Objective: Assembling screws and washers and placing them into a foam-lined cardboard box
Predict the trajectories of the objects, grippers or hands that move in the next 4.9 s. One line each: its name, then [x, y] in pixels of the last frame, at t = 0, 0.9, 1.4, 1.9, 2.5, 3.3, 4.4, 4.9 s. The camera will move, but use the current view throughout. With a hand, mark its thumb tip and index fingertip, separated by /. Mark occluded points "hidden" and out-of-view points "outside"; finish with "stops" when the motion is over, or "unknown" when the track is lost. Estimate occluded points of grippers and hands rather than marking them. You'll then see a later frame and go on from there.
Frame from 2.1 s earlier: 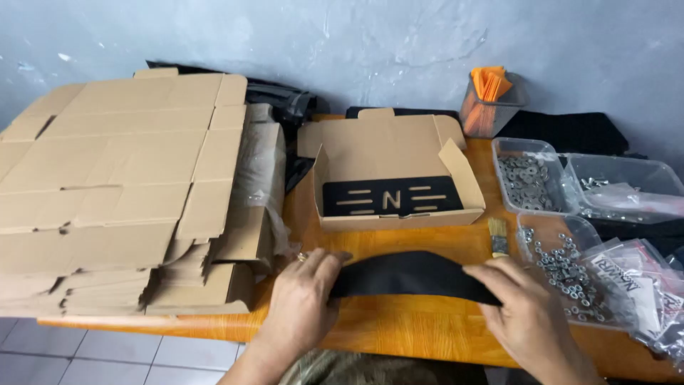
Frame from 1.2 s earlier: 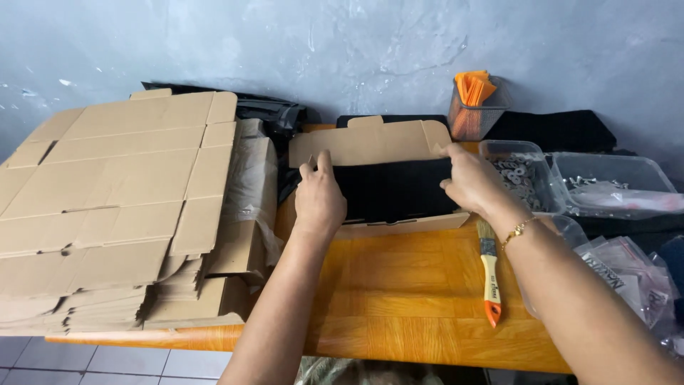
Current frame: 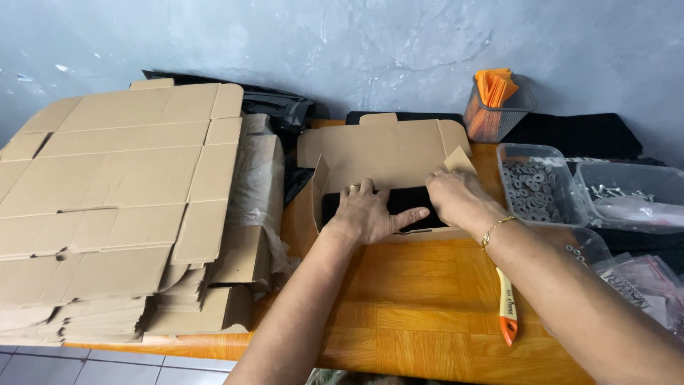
left hand: [426, 209]/[386, 196] [415, 252]/[393, 192] [415, 253]/[400, 199] [447, 261]/[415, 223] [395, 208]/[357, 211] [389, 207]/[353, 221] [407, 217]/[403, 208] [405, 226]/[399, 199]
right hand: [441, 199]/[435, 193] [446, 205]/[442, 205] [433, 215]/[445, 197] [433, 223]/[438, 204] [439, 221]/[446, 200] [433, 221]/[443, 196] [442, 219]/[444, 208] [446, 214]/[442, 204]

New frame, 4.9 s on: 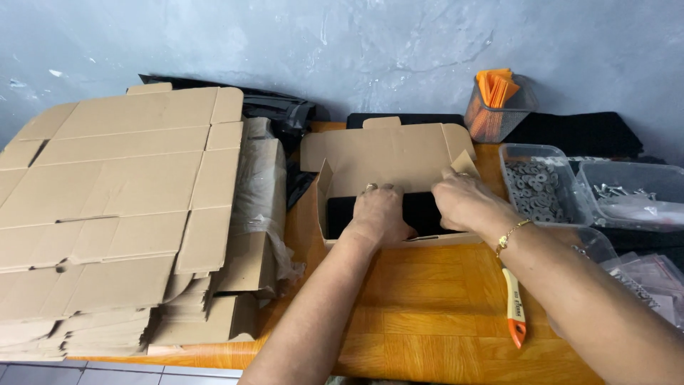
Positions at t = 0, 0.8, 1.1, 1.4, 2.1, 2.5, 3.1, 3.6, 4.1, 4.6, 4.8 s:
black foam sheet: [406, 213] [409, 212] [409, 212] [408, 213] [410, 222] [411, 229] [408, 229] [398, 236] stops
open cardboard box: [393, 184] [393, 184] [393, 184] [393, 185] [393, 196] [396, 203] stops
left hand: [408, 229]/[400, 202] [410, 231]/[394, 203] [410, 231]/[394, 204] [411, 230]/[394, 202] [452, 235]/[402, 211] [451, 239]/[401, 215] [435, 238]/[402, 214] [408, 198]/[383, 178] [345, 196]/[318, 166] [339, 188]/[330, 186] [348, 194]/[330, 181]
right hand: [448, 216]/[443, 206] [448, 215]/[430, 203] [451, 216]/[434, 202] [435, 212]/[431, 194] [431, 224]/[436, 211] [437, 229]/[435, 216] [437, 232]/[432, 218] [480, 215]/[491, 213] [469, 212]/[461, 197] [465, 218]/[465, 193] [478, 214]/[477, 186]

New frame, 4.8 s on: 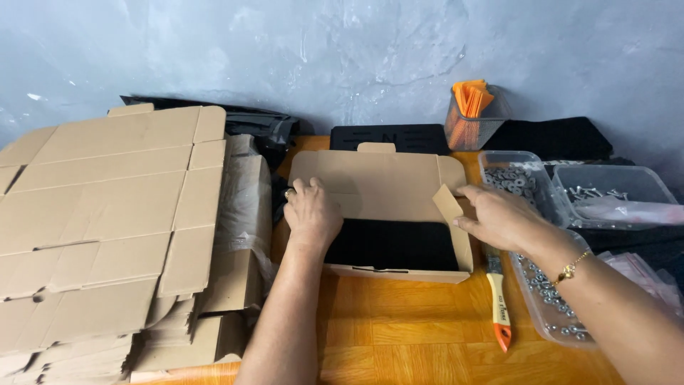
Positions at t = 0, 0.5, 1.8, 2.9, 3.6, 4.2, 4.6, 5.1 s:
black foam sheet: [385, 245] [385, 245] [385, 245] [385, 245] [389, 243] [389, 244] [391, 240] [398, 233]
left hand: [334, 205]/[315, 193] [345, 210]/[318, 190] [330, 212]/[308, 196] [323, 218]/[325, 218] [380, 266]/[365, 228] [378, 267]/[366, 227] [411, 274]/[382, 220] [394, 264]/[401, 265]
right hand: [460, 220]/[457, 193] [461, 239]/[457, 211] [446, 210]/[457, 196] [443, 216]/[436, 204] [419, 262]/[412, 226] [417, 269]/[419, 231] [417, 256]/[421, 226] [539, 206]/[539, 176]

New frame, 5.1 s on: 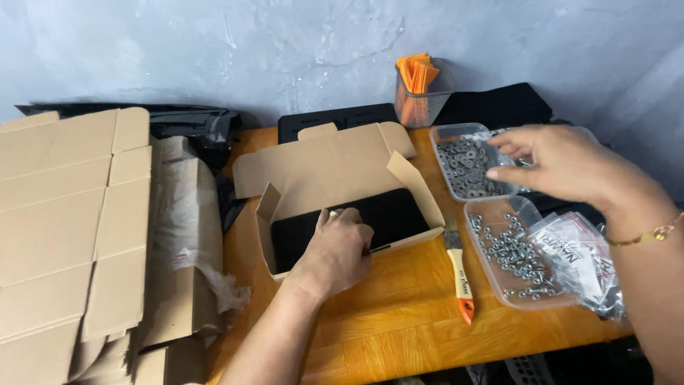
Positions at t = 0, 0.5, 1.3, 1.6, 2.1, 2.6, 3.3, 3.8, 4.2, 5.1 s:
small silver screw: hidden hidden hidden [525, 152] [400, 214] [374, 207] [359, 191] [362, 193] [368, 195] [373, 195]
flat metal washer: hidden hidden hidden hidden hidden hidden hidden hidden [389, 185] [364, 196]
left hand: [357, 254]/[364, 253] [367, 264]/[365, 246] [367, 262]/[359, 240] [371, 261]/[365, 235] [385, 220]/[392, 220] [370, 211]/[370, 205] [354, 195]/[354, 191] [356, 197]/[355, 191] [357, 205]/[355, 195] [363, 195]/[367, 192]
right hand: [490, 176]/[488, 146] [523, 152]/[508, 153] [514, 163]/[514, 163] [531, 145]/[527, 152] [409, 216]/[399, 215] [406, 206]/[397, 202] [454, 177]/[458, 167] [470, 167]/[467, 168] [395, 191]/[388, 179] [369, 201]/[364, 192]

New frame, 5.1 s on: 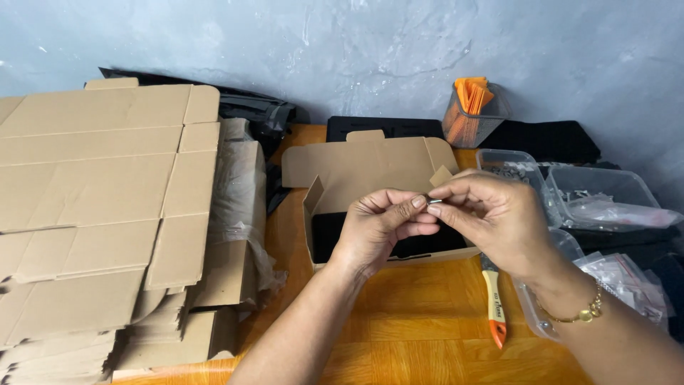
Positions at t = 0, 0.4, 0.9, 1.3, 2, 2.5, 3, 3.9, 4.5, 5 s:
small silver screw: [433, 201] [426, 208] [433, 204] [435, 209] [433, 212] [423, 206] [421, 207] [419, 206] [412, 193] [395, 187]
flat metal washer: [430, 200] [423, 207] [428, 204] [431, 208] [432, 212] [422, 206] [420, 206] [418, 206] [409, 192] [393, 187]
small silver nut: hidden hidden hidden hidden hidden hidden hidden hidden [423, 197] [398, 187]
left hand: [424, 199]/[426, 198] [420, 202]/[420, 190] [424, 196]/[435, 206] [424, 208]/[431, 210] [426, 211]/[434, 214] [415, 204]/[420, 210] [413, 205]/[418, 211] [412, 204]/[418, 210] [406, 192]/[411, 195] [393, 182]/[395, 184]
right hand: [433, 206]/[431, 195] [427, 215]/[423, 204] [434, 210]/[432, 199] [437, 215]/[434, 196] [434, 230]/[433, 197] [543, 293]/[525, 277] [537, 282]/[530, 280] [527, 273]/[529, 272] [422, 201]/[424, 190] [400, 187]/[399, 181]

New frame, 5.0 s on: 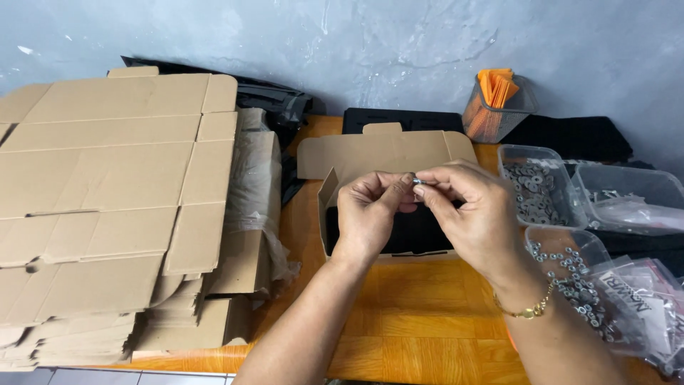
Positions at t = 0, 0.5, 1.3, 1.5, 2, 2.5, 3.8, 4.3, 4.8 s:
right hand: [420, 183]/[419, 176] [423, 190]/[415, 180] [420, 190]/[423, 187] [417, 196]/[418, 174] [417, 197]/[413, 179] [422, 194]/[413, 184] [416, 197]/[417, 177] [424, 187]/[422, 178] [440, 178]/[433, 170]

